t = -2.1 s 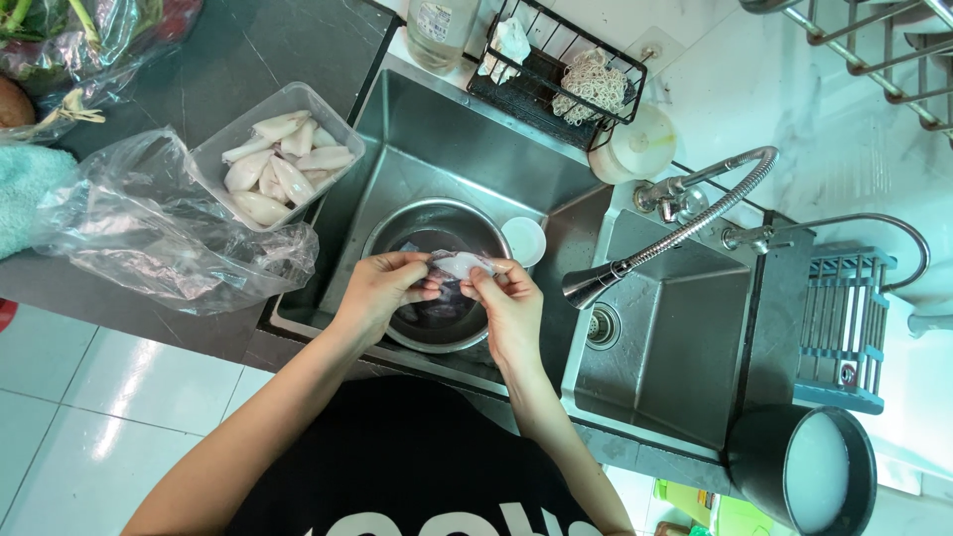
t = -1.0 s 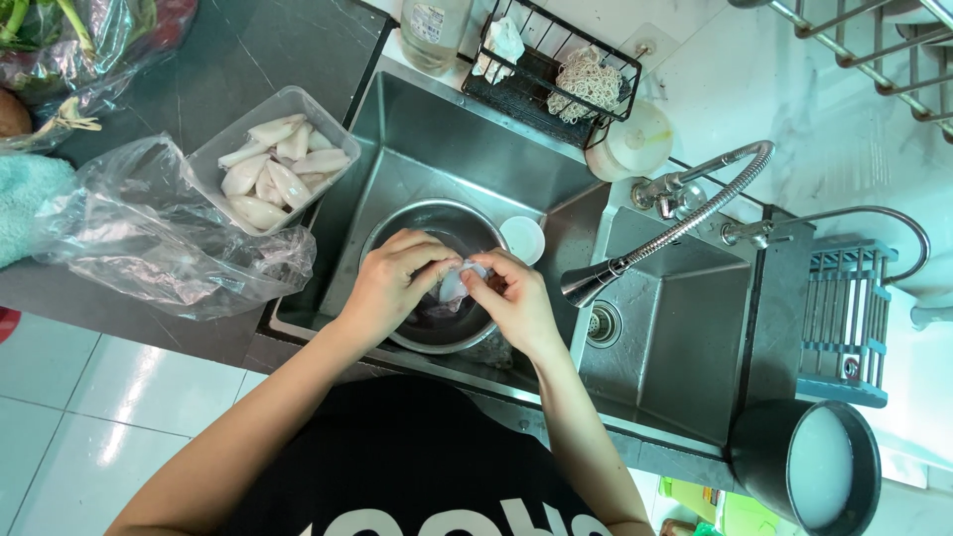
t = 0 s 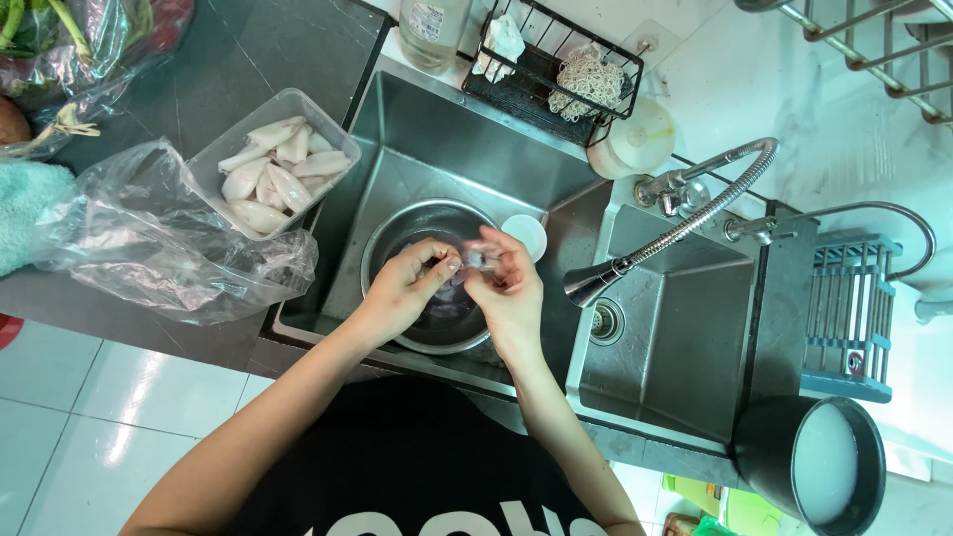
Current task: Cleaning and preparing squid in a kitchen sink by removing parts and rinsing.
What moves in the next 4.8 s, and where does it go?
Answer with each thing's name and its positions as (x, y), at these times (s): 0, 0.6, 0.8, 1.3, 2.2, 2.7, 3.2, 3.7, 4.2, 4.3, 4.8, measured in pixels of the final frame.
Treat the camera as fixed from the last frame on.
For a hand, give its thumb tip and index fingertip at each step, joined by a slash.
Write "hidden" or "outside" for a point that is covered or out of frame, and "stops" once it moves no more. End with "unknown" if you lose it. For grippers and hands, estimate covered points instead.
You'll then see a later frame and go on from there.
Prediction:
small pale squid tube: (474, 259) (481, 266) (490, 265) (487, 259) (478, 265) (477, 265) (478, 266) (491, 251) (468, 260) (472, 261) (465, 266)
left hand: (454, 264)/(458, 265) (413, 241)/(422, 245) (404, 237)/(409, 245) (449, 259)/(459, 243) (454, 264)/(456, 262) (444, 267)/(448, 269) (437, 278)/(437, 278) (465, 268)/(471, 267) (449, 264)/(450, 261) (443, 263)/(447, 258) (417, 241)/(426, 242)
right hand: (467, 274)/(480, 230) (498, 274)/(522, 222) (511, 266)/(530, 223) (506, 261)/(526, 221) (489, 270)/(514, 226) (492, 267)/(514, 228) (498, 266)/(517, 235) (511, 260)/(523, 228) (473, 265)/(478, 251) (474, 265)/(479, 255) (468, 275)/(476, 262)

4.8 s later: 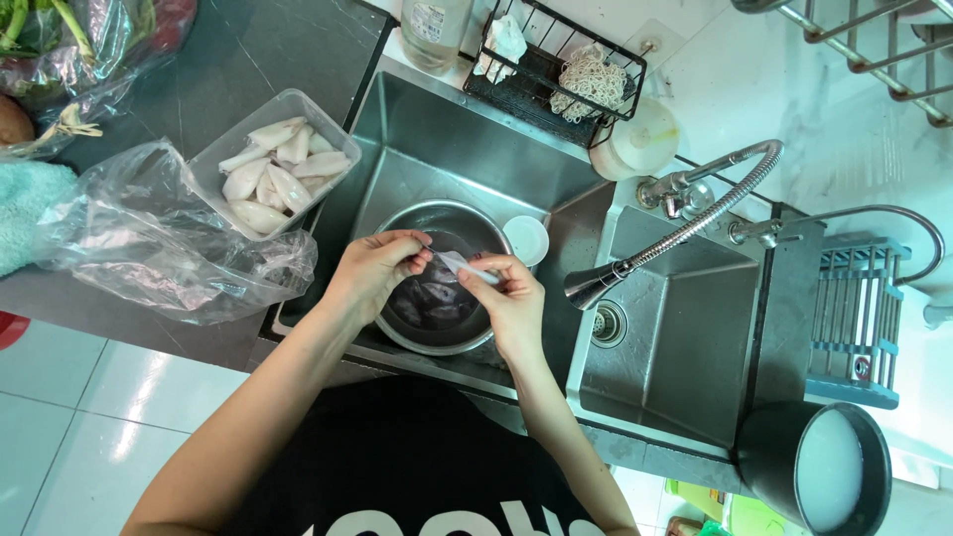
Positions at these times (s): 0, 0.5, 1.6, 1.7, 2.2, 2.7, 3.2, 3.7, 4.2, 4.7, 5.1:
small pale squid tube: (465, 268) (478, 268) (467, 269) (467, 269) (466, 276) (476, 283) (475, 288) (475, 290) (484, 263) (336, 162) hidden
left hand: (417, 243)/(426, 243) (428, 245)/(437, 252) (447, 270)/(450, 261) (444, 270)/(447, 261) (397, 227)/(410, 223) (451, 284)/(450, 271) (437, 275)/(440, 263) (460, 288)/(460, 275) (425, 262)/(425, 254) (401, 284)/(400, 276) (377, 288)/(375, 279)
right hand: (467, 277)/(475, 264) (484, 277)/(492, 273) (466, 272)/(477, 263) (466, 273)/(476, 262) (467, 277)/(475, 268) (468, 284)/(467, 273) (470, 289)/(469, 280) (471, 291)/(469, 280) (489, 267)/(487, 252) (366, 130)/(345, 127) (390, 172)/(376, 168)

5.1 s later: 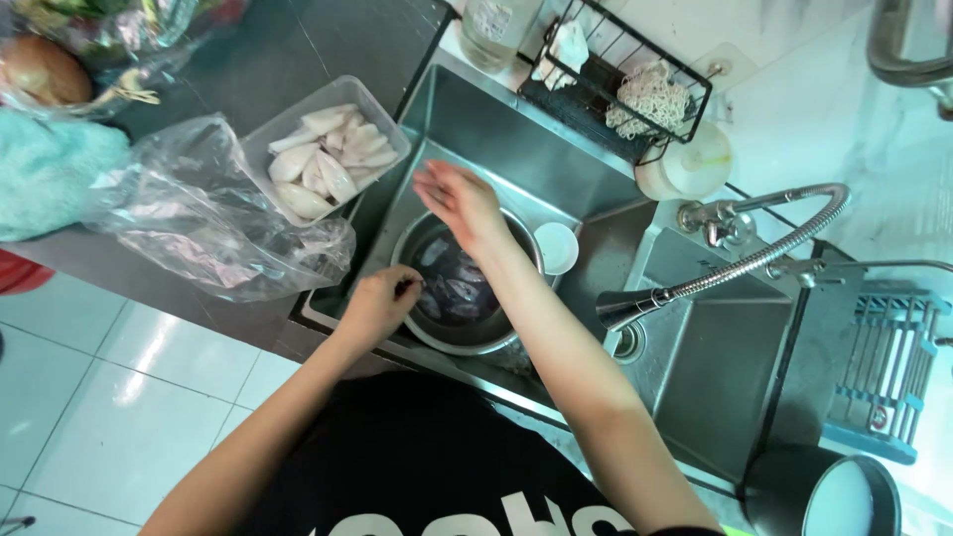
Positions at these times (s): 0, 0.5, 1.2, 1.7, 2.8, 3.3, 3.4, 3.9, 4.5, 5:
small pale squid tube: hidden hidden (453, 269) (476, 284) (494, 283) (490, 283) (490, 281) (491, 286) (494, 291) (508, 294)
left hand: (418, 288)/(417, 278) (406, 276)/(411, 273) (417, 282)/(417, 272) (461, 290)/(462, 277) (475, 286)/(478, 283) (467, 282)/(476, 280) (464, 284)/(473, 284) (471, 288)/(472, 279) (450, 270)/(451, 264) (480, 289)/(487, 286)
right hand: (444, 172)/(430, 166) (492, 293)/(495, 270) (457, 275)/(455, 286) (485, 292)/(485, 287) (502, 292)/(503, 283) (491, 288)/(491, 279) (494, 287)/(493, 280) (490, 291)/(491, 284) (496, 296)/(496, 292) (510, 305)/(509, 283)

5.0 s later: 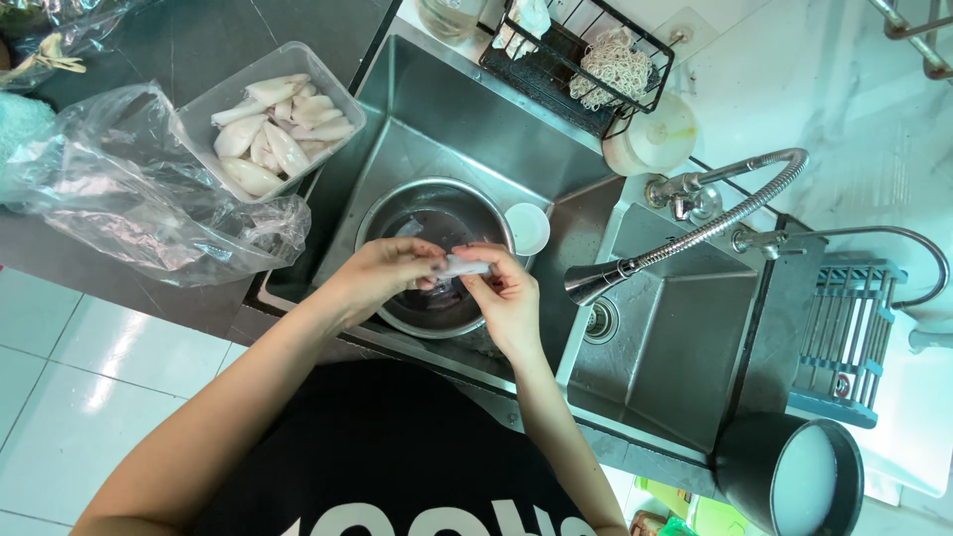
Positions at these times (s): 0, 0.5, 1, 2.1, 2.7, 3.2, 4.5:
small pale squid tube: (463, 266) (461, 257) (449, 263) (453, 244) (457, 243) (458, 234) (457, 233)
left hand: (434, 263)/(442, 260) (441, 264)/(441, 251) (415, 256)/(422, 253) (429, 246)/(436, 248) (438, 246)/(443, 246) (438, 246)/(444, 243) (437, 229)/(442, 243)
right hand: (466, 278)/(463, 254) (466, 262)/(468, 245) (461, 268)/(471, 252) (489, 256)/(502, 242) (458, 260)/(474, 231) (478, 249)/(486, 236) (516, 238)/(515, 233)

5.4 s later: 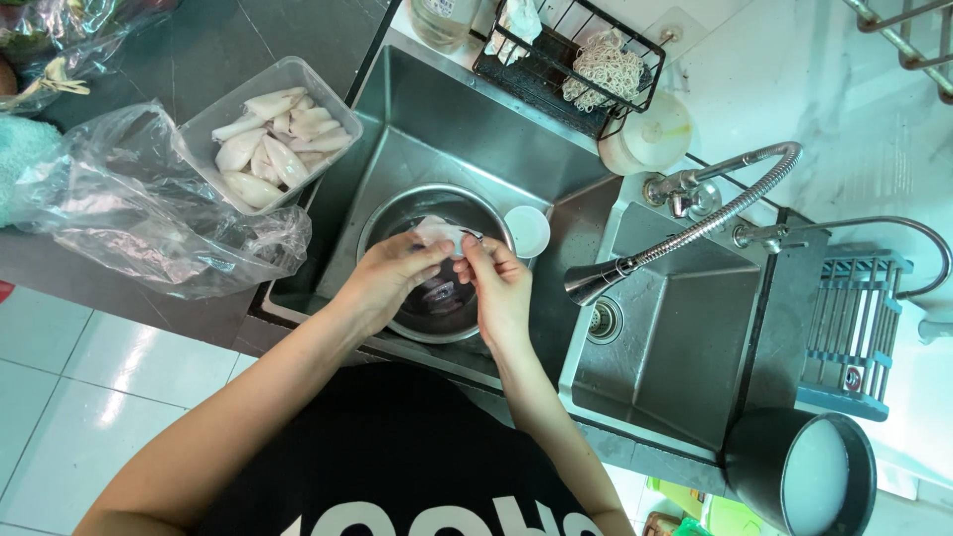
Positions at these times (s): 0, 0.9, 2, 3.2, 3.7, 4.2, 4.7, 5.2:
small pale squid tube: (442, 235) (439, 249) (424, 242) (417, 223) (425, 233) (424, 233) (430, 232) (268, 151)
left hand: (442, 247)/(446, 239) (439, 257)/(446, 253) (414, 225)/(425, 242) (403, 211)/(407, 226) (418, 220)/(425, 235) (417, 223)/(416, 237) (416, 214)/(426, 230) (274, 148)/(283, 146)
right hand: (472, 244)/(463, 245) (477, 246)/(480, 244) (447, 268)/(444, 254) (431, 265)/(451, 266) (436, 251)/(446, 235) (459, 247)/(468, 243) (460, 253)/(457, 249) (466, 253)/(464, 253)

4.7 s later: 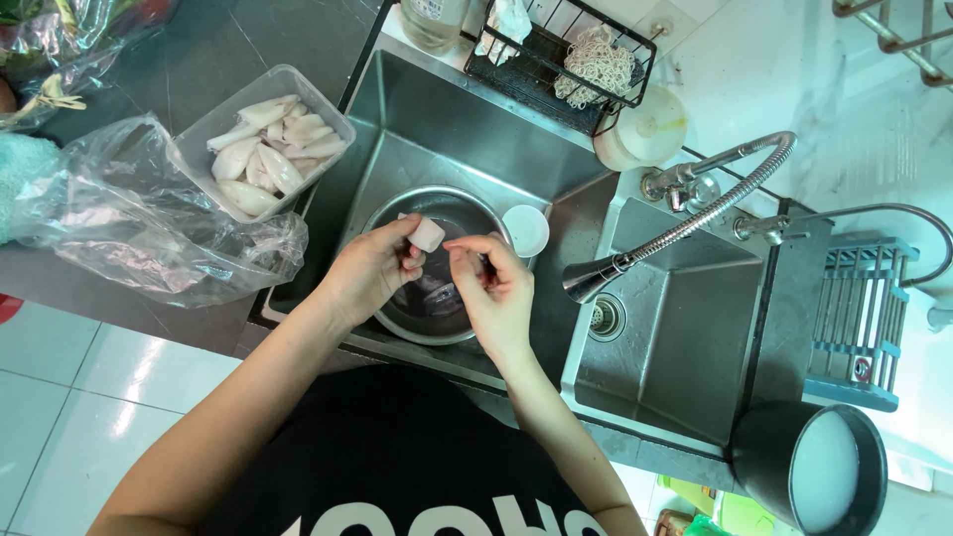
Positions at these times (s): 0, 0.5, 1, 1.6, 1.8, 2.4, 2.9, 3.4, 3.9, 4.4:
small pale squid tube: (426, 234) (263, 156) hidden hidden hidden hidden hidden hidden hidden hidden
small purplish squid tube: hidden hidden (429, 300) (428, 269) (431, 268) (423, 250) (434, 259) (429, 257) (422, 251) (415, 248)
left hand: (411, 216)/(421, 233) (268, 154)/(278, 152) (374, 246)/(388, 243) (422, 276)/(425, 268) (424, 275)/(425, 268) (404, 251)/(409, 245) (419, 260)/(422, 254) (412, 254)/(419, 253) (426, 263)/(427, 263) (414, 258)/(414, 252)
right hand: (455, 254)/(452, 251) (463, 254)/(462, 254) (432, 309)/(434, 294) (436, 281)/(436, 267) (434, 275)/(435, 266) (456, 256)/(456, 246) (448, 265)/(444, 254) (442, 269)/(445, 244) (440, 253)/(440, 249) (428, 268)/(433, 245)

